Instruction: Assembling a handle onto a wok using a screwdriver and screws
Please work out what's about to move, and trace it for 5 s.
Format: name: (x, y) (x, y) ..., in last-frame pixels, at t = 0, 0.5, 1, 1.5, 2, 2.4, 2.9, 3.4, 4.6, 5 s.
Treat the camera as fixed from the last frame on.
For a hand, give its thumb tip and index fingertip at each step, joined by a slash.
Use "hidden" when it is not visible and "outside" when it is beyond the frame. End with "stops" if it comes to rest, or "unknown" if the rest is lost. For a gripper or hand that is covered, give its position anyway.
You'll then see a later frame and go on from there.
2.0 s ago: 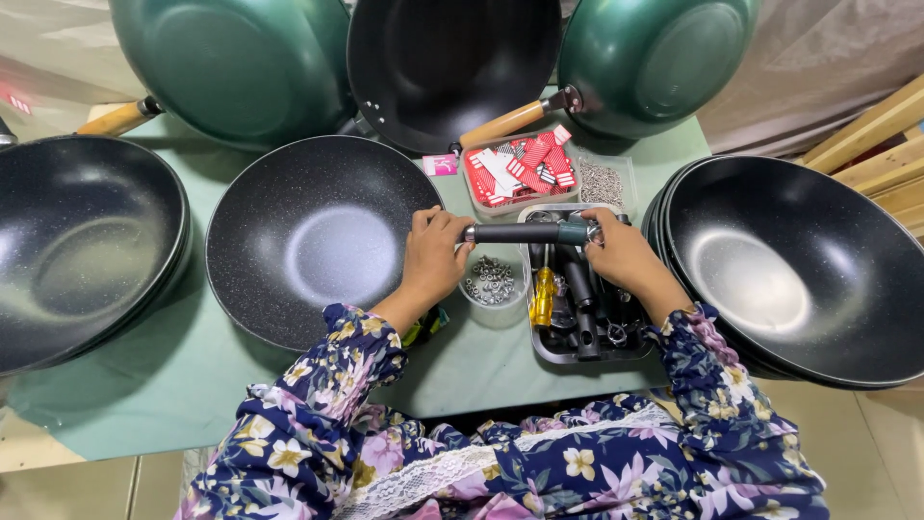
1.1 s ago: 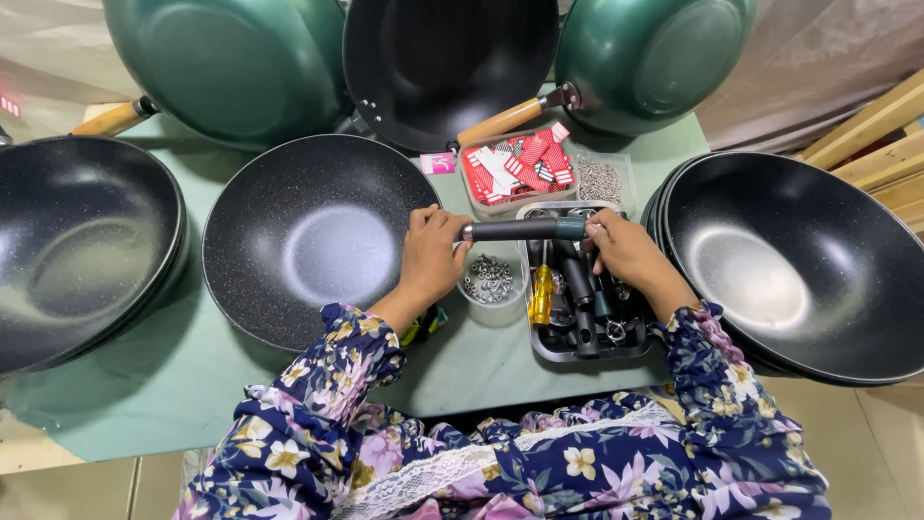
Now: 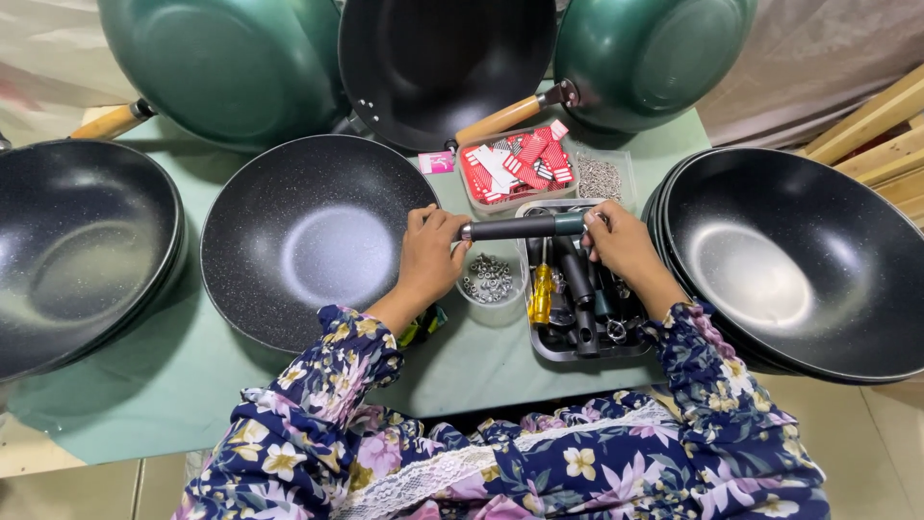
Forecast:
right hand: (590, 217)/(584, 222) (591, 217)/(584, 222) (598, 216)/(587, 215) (599, 214)/(587, 212) (596, 219)/(586, 216) (592, 215)/(585, 210) (597, 209)/(586, 210) (591, 218)/(585, 206) (593, 213)/(586, 214) (594, 225)/(587, 198)

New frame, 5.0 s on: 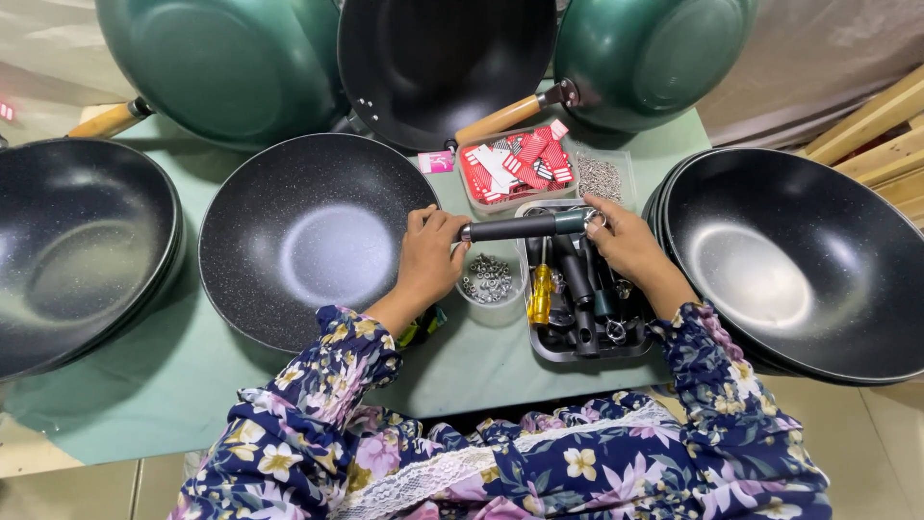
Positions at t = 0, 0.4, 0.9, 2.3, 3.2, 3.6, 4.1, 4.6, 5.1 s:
right hand: (594, 225)/(587, 198) (598, 209)/(587, 221) (593, 211)/(586, 212) (588, 237)/(579, 214) (591, 231)/(594, 211) (596, 219)/(588, 227) (592, 240)/(588, 218) (595, 223)/(589, 229) (596, 230)/(592, 218)

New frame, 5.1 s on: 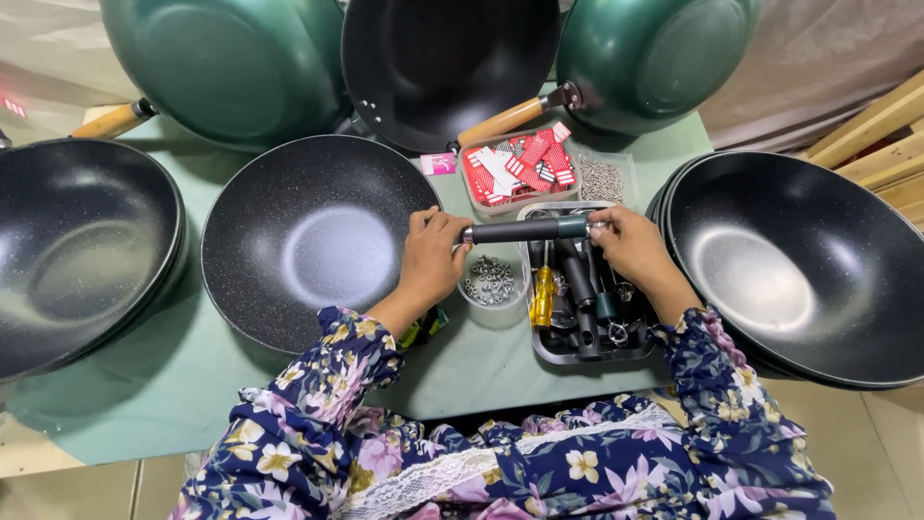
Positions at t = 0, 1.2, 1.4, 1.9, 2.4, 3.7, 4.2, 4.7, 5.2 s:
right hand: (598, 233)/(594, 221) (592, 241)/(591, 220) (592, 234)/(584, 217) (589, 245)/(586, 224) (594, 238)/(586, 223) (597, 247)/(588, 218) (595, 252)/(587, 224) (593, 238)/(582, 216) (592, 230)/(589, 228)

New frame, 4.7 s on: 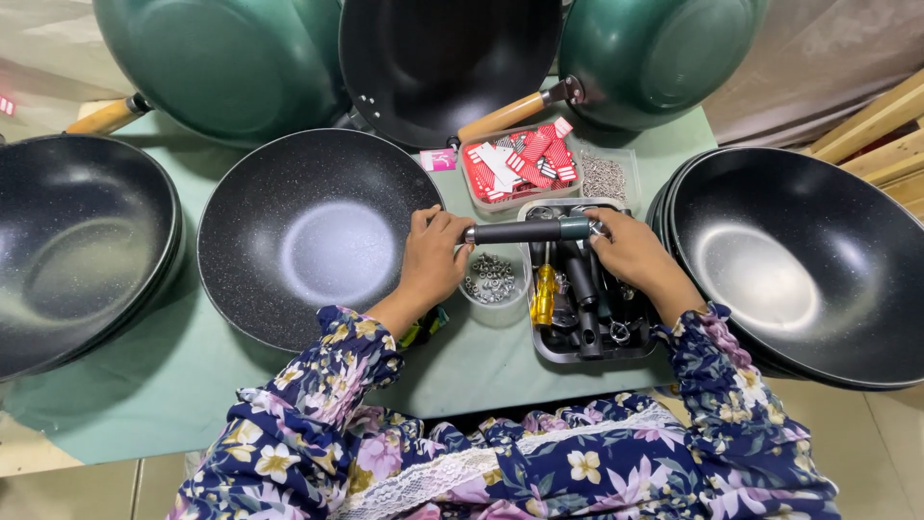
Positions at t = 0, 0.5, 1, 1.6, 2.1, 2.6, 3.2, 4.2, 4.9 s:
right hand: (594, 235)/(583, 212) (593, 226)/(590, 224) (596, 230)/(591, 213) (598, 224)/(588, 219) (595, 228)/(592, 219) (597, 224)/(588, 221) (605, 222)/(591, 232) (591, 232)/(589, 203) (591, 221)/(583, 217)

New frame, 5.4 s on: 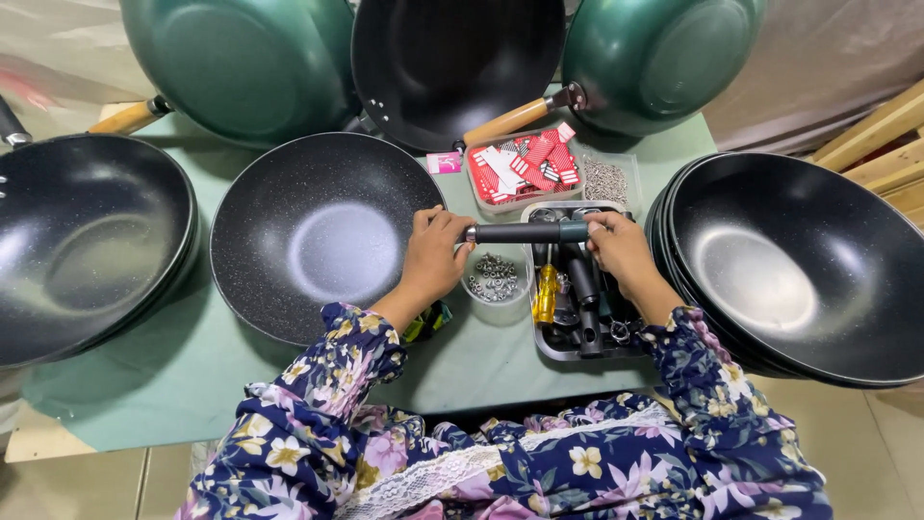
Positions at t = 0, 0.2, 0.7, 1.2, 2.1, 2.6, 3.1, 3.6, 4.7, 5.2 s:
right hand: (593, 225)/(585, 219) (593, 236)/(591, 213) (596, 222)/(587, 226) (598, 226)/(592, 234) (615, 237)/(606, 221) (605, 224)/(596, 220) (598, 222)/(596, 216) (591, 233)/(590, 214) (594, 229)/(584, 223) (584, 237)/(589, 209)

